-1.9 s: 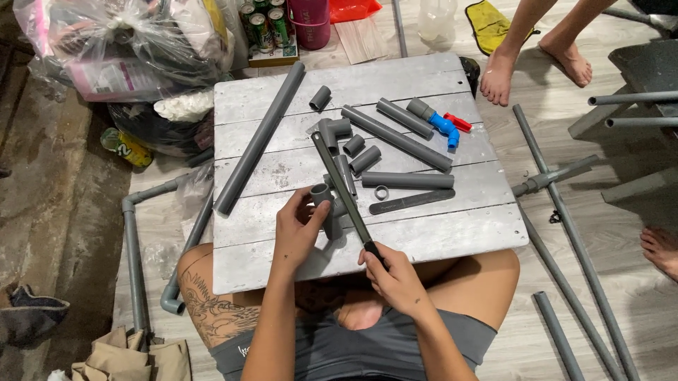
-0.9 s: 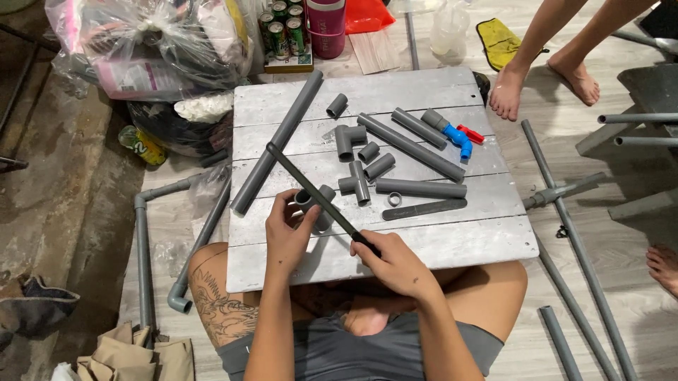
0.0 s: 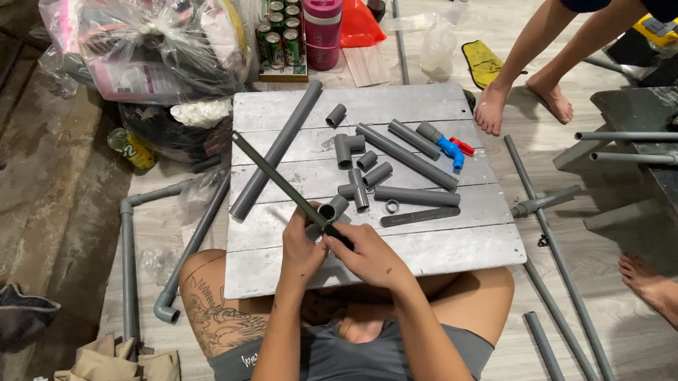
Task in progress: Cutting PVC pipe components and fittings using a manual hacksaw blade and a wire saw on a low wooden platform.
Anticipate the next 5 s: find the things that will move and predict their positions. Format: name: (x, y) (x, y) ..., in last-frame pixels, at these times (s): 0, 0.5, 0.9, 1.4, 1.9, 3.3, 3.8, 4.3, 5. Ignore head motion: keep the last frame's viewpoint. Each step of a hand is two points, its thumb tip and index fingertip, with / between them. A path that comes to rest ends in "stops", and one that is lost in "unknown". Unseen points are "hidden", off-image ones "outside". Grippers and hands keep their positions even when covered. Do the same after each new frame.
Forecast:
hacksaw blade with black taped handle: (292, 192) (315, 197) (321, 198) (338, 189) (327, 195) stops
left hand: (331, 231)/(321, 210) (333, 229)/(322, 207) (334, 228)/(324, 207) (333, 224)/(324, 205) (334, 224)/(325, 205) (333, 224)/(324, 205) (334, 226)/(324, 204) (314, 221)/(305, 201) (240, 221)/(244, 195)
right hand: (329, 235)/(336, 255) (345, 239)/(353, 262) (351, 240)/(360, 264) (360, 237)/(365, 260) (351, 238)/(354, 261) (352, 251)/(351, 258) stops

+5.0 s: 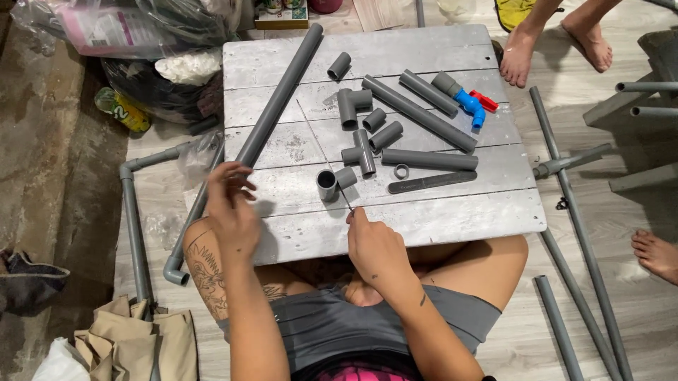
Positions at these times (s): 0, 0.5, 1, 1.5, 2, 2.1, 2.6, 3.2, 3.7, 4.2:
hacksaw blade with black taped handle: (327, 163) (327, 162) (333, 174) (338, 185) (336, 187) (337, 186) (337, 185) (338, 185) (333, 182) (328, 162)
left hand: (237, 191)/(240, 162) (339, 184)/(337, 165) (335, 181)/(336, 166) stops
right hand: (356, 222)/(354, 226) (352, 224)/(349, 223) (355, 238)/(351, 236) (363, 254)/(362, 252) (362, 258)/(361, 255) (367, 261)/(363, 254) (364, 262)/(361, 255) (362, 258)/(361, 251) (359, 255)/(358, 237) (348, 226)/(348, 217)

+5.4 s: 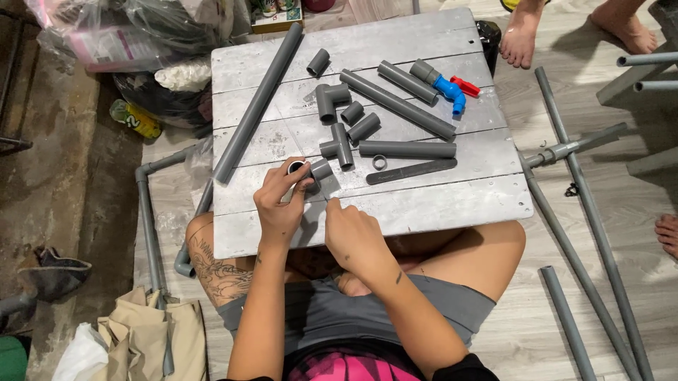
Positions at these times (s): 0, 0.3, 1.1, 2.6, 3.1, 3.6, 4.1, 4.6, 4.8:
hacksaw blade with black taped handle: (306, 157) (340, 208) (357, 181) (319, 176) stops
gray PVC tee fitting: (306, 175) (309, 175) (293, 166) (342, 187) (345, 184) (346, 186) (344, 189) (319, 186) (307, 188)
left hand: (312, 175)/(311, 161) (310, 185)/(313, 167) (295, 181)/(288, 155) (340, 179)/(340, 153) (342, 196)/(339, 171) (339, 195)/(339, 169) (343, 195)/(335, 174) (323, 194)/(312, 171) (313, 198)/(301, 172)
right hand: (335, 220)/(338, 215) (374, 257)/(384, 263) (381, 232)/(387, 239) (349, 197)/(350, 173) (352, 194)/(352, 175) (352, 197)/(353, 181) (351, 197)/(346, 192) (352, 199)/(360, 200) (364, 193)/(358, 204)

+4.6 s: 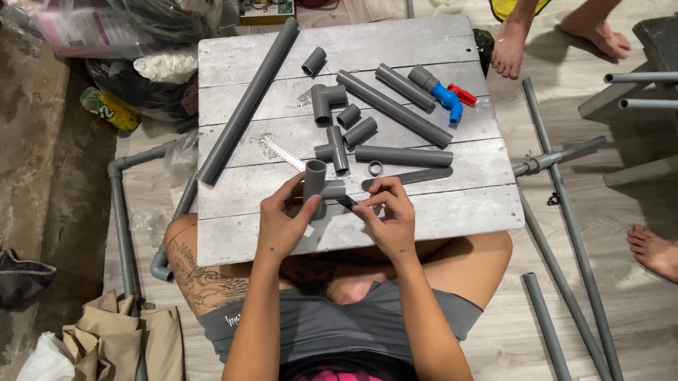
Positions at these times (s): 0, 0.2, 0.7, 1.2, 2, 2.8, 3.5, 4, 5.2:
gray PVC tee fitting: (317, 189) (305, 191) (303, 192) (337, 196) stops
low whitish wooden table: (349, 135) (349, 135) (349, 135) (349, 135) (349, 135) (349, 135) (349, 135) (356, 147) (367, 133)
left hand: (320, 198)/(309, 174) (309, 201)/(298, 174) (304, 209)/(288, 179) (296, 206)/(262, 170) (271, 196)/(275, 185) (295, 210)/(299, 192) (192, 194)/(221, 226) (215, 216)/(216, 205) (204, 199)/(208, 198)
right hand: (350, 204)/(358, 205) (363, 198)/(356, 209) (345, 216)/(334, 208) (267, 266)/(256, 236) (315, 225)/(307, 204) (267, 282)/(260, 248) (456, 186)/(444, 172) (483, 179)/(488, 170) (474, 179)/(482, 170)

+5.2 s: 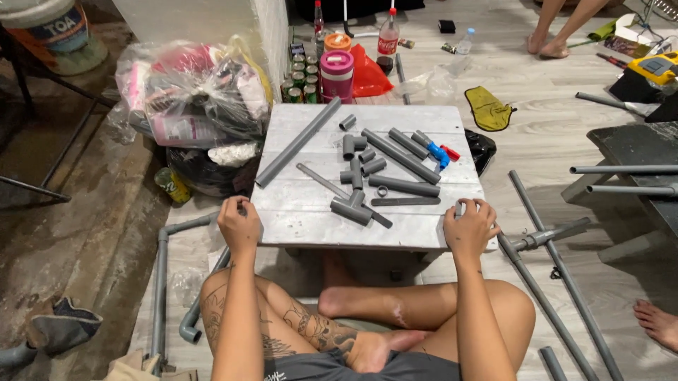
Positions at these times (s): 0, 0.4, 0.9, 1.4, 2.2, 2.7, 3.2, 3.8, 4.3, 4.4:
low whitish wooden table: (369, 171) (367, 167) (367, 166) (362, 168) (354, 166) (355, 175) (350, 175) (351, 174) (357, 181) (358, 182)
left hand: (244, 205)/(248, 204) (244, 204)/(247, 204) (243, 204)/(246, 205) (240, 207)/(242, 207) (239, 201)/(234, 197) (240, 203)/(236, 212) (237, 210)/(235, 222) (238, 208)/(236, 226) (210, 233)/(224, 239) (210, 239)/(223, 245)
right hand: (453, 210)/(459, 204) (453, 207)/(458, 200) (453, 205)/(458, 199) (453, 206)/(469, 195) (456, 203)/(472, 191) (452, 215)/(471, 203) (447, 214)/(464, 199) (447, 214)/(464, 200) (453, 215)/(468, 199) (455, 215)/(471, 200)

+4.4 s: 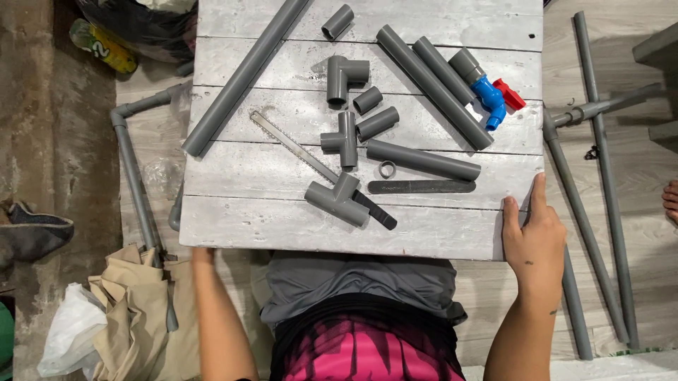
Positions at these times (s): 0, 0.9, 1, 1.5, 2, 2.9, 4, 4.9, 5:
gray PVC tee fitting: (338, 202) (338, 202) (338, 202) (338, 202) (338, 202) (338, 202) (334, 203) (259, 166) (257, 165)
low whitish wooden table: (367, 123) (361, 118) (361, 118) (358, 124) (360, 127) (359, 133) (354, 132) stops
left hand: (170, 198)/(190, 197) (236, 231)/(237, 228) (241, 234)/(240, 230) (255, 259)/(249, 250) (159, 219)/(170, 195) (203, 203)/(190, 191) (343, 232)/(345, 210) (253, 192)/(245, 159) (252, 194)/(247, 161)
right hand: (509, 201)/(541, 177) (506, 198)/(538, 173) (505, 199)/(538, 176) (502, 203)/(533, 179) (499, 204)/(529, 181) (492, 212)/(521, 185) (366, 225)/(364, 205) (356, 220)/(367, 211) (356, 221)/(367, 213)

